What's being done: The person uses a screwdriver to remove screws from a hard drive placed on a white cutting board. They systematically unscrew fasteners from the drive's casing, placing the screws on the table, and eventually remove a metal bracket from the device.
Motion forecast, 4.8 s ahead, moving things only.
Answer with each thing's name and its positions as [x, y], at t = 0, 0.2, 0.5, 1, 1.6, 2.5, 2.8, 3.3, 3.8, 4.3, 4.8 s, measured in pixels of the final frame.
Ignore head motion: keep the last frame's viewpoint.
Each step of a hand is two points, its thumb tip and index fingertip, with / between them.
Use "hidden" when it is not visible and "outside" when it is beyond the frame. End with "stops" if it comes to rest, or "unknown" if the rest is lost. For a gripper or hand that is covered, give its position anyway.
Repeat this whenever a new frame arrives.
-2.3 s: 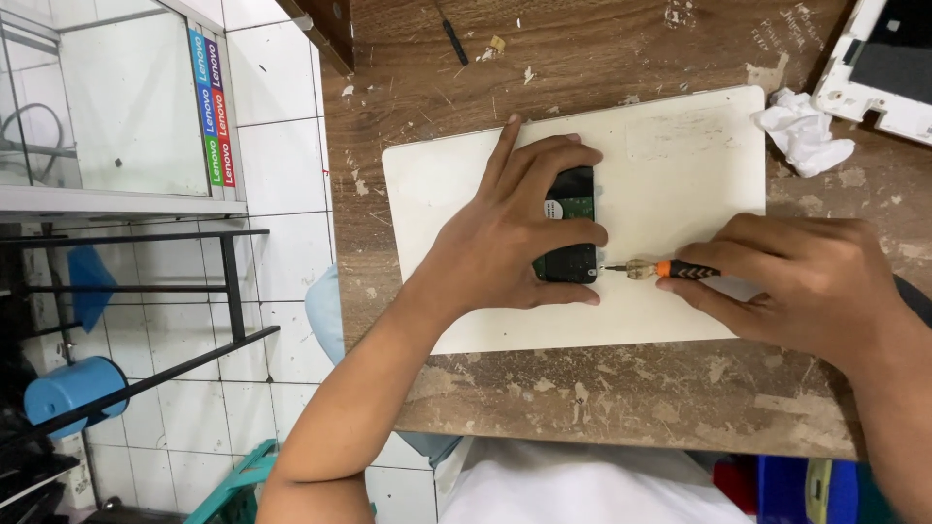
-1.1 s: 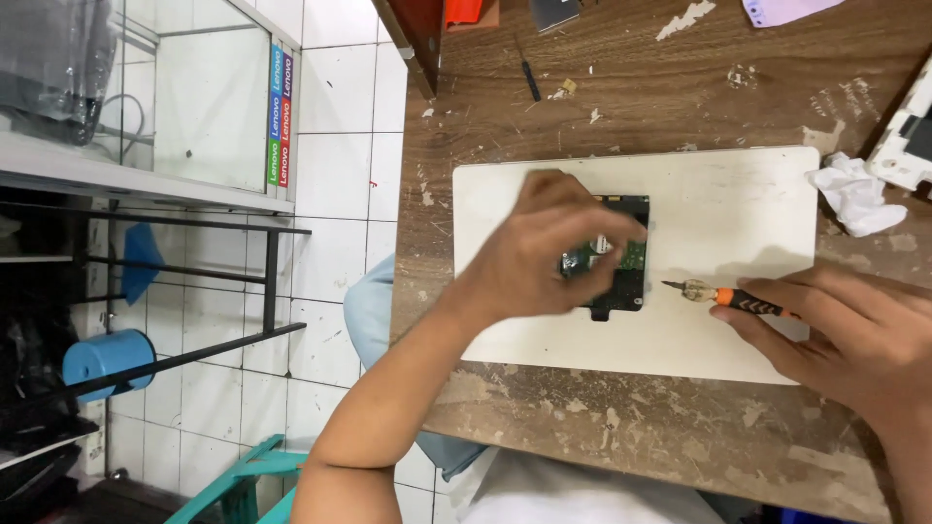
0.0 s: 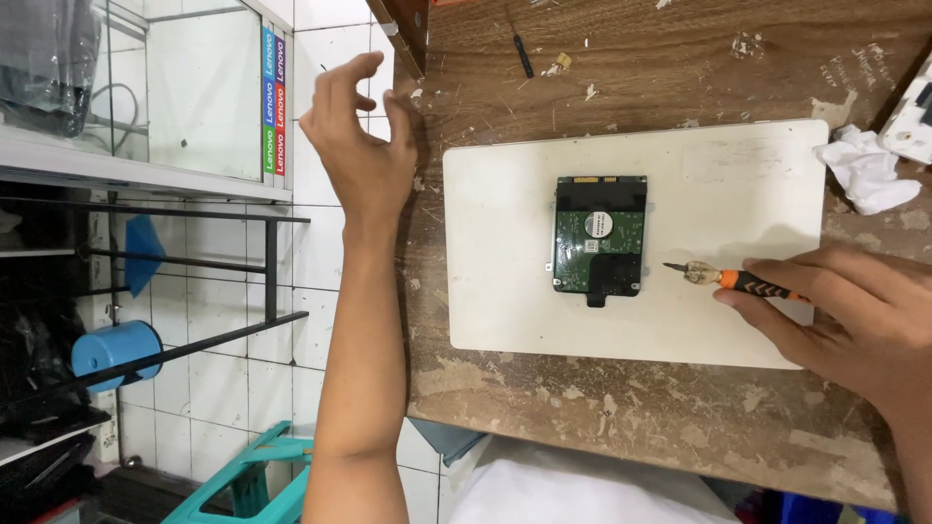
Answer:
hard drive with green circuit board: [599, 237] [599, 237] [611, 242] [614, 247] [600, 254] [672, 293] [672, 281] [686, 299] [690, 304] stops
orange and black screwdriver: [731, 279] [730, 278] [735, 276] [737, 274] [738, 274] [784, 276] [770, 281] [780, 327] [793, 307] [788, 264] [820, 251]
thin metal bracket: hidden hidden hidden hidden hidden [701, 272] [693, 263] [671, 290] [689, 300] [698, 296] [752, 205]
left hand: [388, 99]/[385, 62] [478, 152]/[531, 126] [535, 246]/[653, 245] [542, 278]/[644, 213] [560, 298]/[607, 208] [613, 313]/[714, 243] [665, 334]/[688, 175] [677, 336]/[690, 173] [688, 345]/[700, 189] [683, 350]/[695, 194] [684, 344]/[695, 198]
right hand: [727, 307]/[762, 270] [728, 306]/[764, 268] [733, 300]/[764, 265] [734, 293]/[771, 265] [739, 291]/[774, 264] [720, 297]/[727, 281] [716, 293]/[771, 326] [717, 322]/[732, 311] [726, 321]/[741, 340] [741, 315]/[742, 324] [788, 244]/[810, 243]

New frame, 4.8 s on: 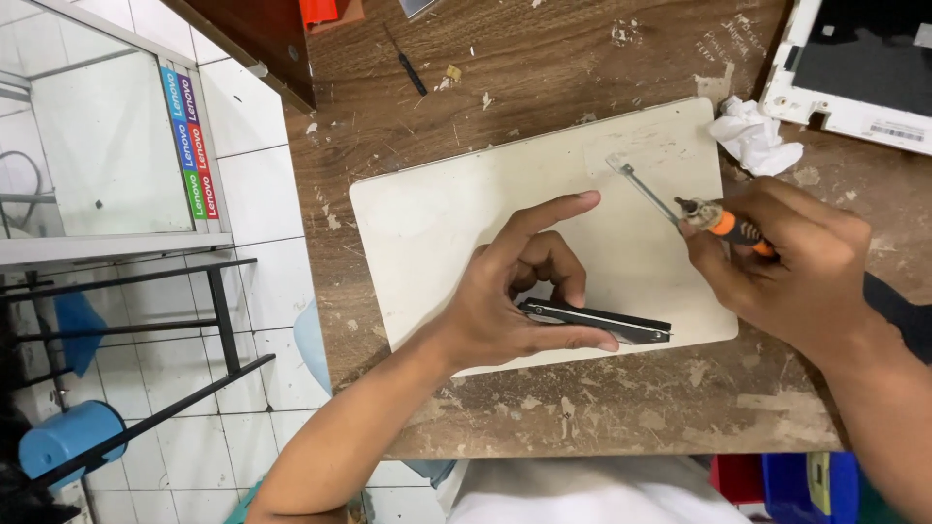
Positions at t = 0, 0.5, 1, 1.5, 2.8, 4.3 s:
hard drive with green circuit board: [597, 322] [600, 330] [591, 339] [599, 334] [584, 310] [528, 281]
orange and black screwdriver: [724, 224] [726, 268] [689, 291] [689, 294] [683, 276] [669, 262]
left hand: [607, 348]/[588, 202] [605, 357]/[597, 332] [601, 375]/[588, 352] [608, 364]/[596, 341] [589, 369]/[554, 315] [573, 296]/[541, 238]
right hand: [695, 221]/[714, 218] [683, 331]/[673, 288] [658, 349]/[643, 332] [657, 347]/[653, 338] [666, 310]/[670, 280] [675, 286]/[680, 254]

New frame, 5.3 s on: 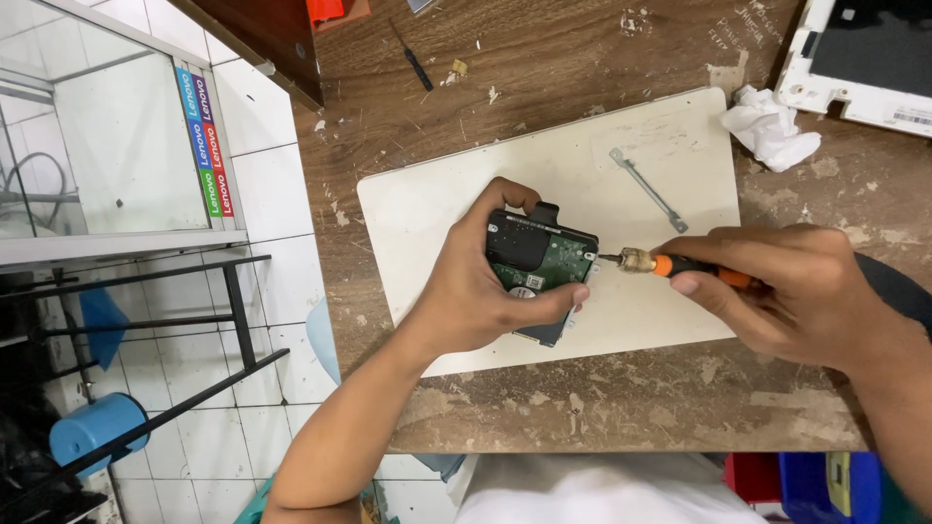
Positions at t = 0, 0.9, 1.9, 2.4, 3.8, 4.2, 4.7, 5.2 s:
orange and black screwdriver: [666, 265] [662, 254] [663, 252] [663, 250] [668, 246] [667, 245] [665, 241] [670, 235]
left hand: [586, 295]/[538, 222] [590, 281]/[538, 222] [589, 277]/[536, 222] [591, 280]/[537, 225] [589, 283]/[541, 229] [589, 278]/[536, 230] [587, 274]/[532, 227] [588, 267]/[533, 222]
right hand: [684, 294]/[670, 247] [652, 287]/[673, 241] [669, 266]/[701, 250] [667, 274]/[693, 248] [659, 275]/[709, 240] [676, 267]/[690, 234] [662, 269]/[699, 235] [668, 260]/[701, 227]

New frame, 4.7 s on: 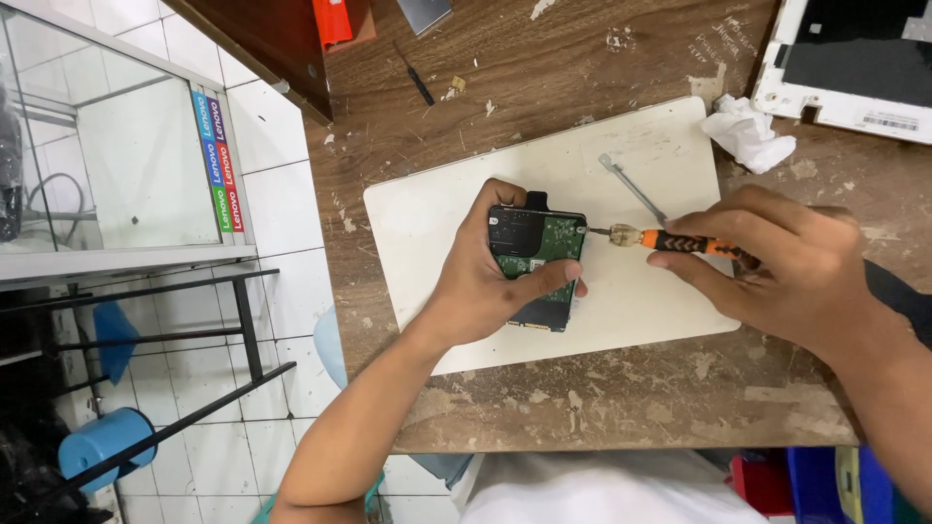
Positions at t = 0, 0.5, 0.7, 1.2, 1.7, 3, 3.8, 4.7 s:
hard drive with green circuit board: [534, 263] [535, 260] [530, 257] [538, 267] [524, 265] [531, 275] [510, 274] [510, 274]
orange and black screwdriver: [654, 239] [658, 234] [668, 222] [684, 204] [666, 223] [643, 258] [721, 162] [720, 169]
tiny screw: [588, 230] [591, 225] [600, 209] [618, 185] [600, 210] [578, 256] hidden hidden
left hand: [578, 268]/[526, 226] [579, 261]/[527, 222] [574, 256]/[523, 217] [578, 280]/[535, 217] [562, 246]/[524, 228] [574, 252]/[572, 254] [587, 179]/[587, 177] [572, 161]/[573, 163]
right hand: [652, 265]/[685, 232] [657, 257]/[686, 225] [664, 244]/[696, 211] [676, 221]/[711, 194] [662, 247]/[693, 209] [642, 276]/[663, 246] [709, 171]/[746, 162] [713, 164]/[740, 159]

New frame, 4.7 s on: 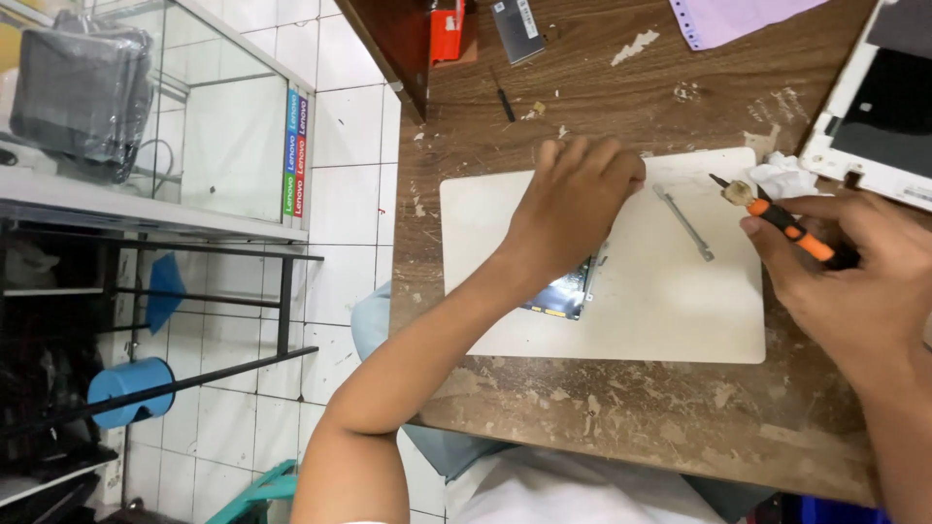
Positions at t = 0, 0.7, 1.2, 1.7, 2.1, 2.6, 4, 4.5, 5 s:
hard drive with green circuit board: [565, 288] [565, 288] [565, 288] [565, 288] [565, 288] [565, 288] [559, 269] [575, 269] [575, 263]
orange and black screwdriver: [762, 210] [760, 207] [771, 207] [778, 206] [775, 206] [774, 206] [678, 274] [656, 306] [653, 304]
left hand: [629, 182]/[630, 186] [404, 134]/[411, 135] [417, 132]/[425, 132] [422, 133]/[428, 136] [421, 133]/[427, 134] [418, 132]/[425, 132] [549, 336]/[595, 229] [585, 316]/[613, 253] [584, 316]/[600, 254]
right hand: [756, 205]/[781, 203] [749, 217]/[782, 206] [758, 216]/[786, 203] [764, 219]/[791, 201] [763, 218]/[789, 204] [764, 215]/[793, 205] [679, 287]/[689, 268] [663, 314]/[674, 299] [660, 319]/[672, 297]

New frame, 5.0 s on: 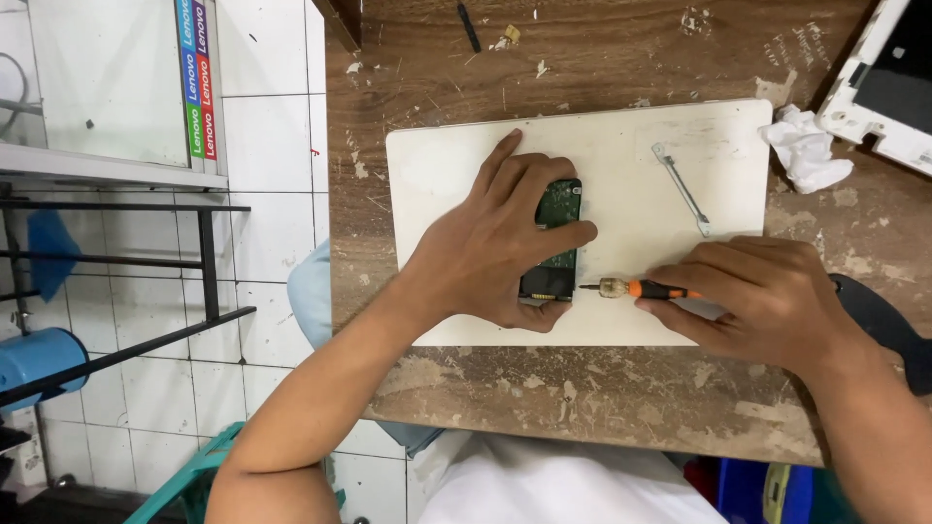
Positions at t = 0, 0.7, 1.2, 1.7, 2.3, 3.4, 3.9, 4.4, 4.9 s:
right hand: [645, 304]/[659, 280] [644, 312]/[649, 285] [630, 314]/[638, 291] [635, 305]/[655, 301] [633, 316]/[669, 286] [639, 321]/[662, 275] [626, 318]/[658, 279] [633, 318]/[654, 269] [636, 310]/[667, 276]

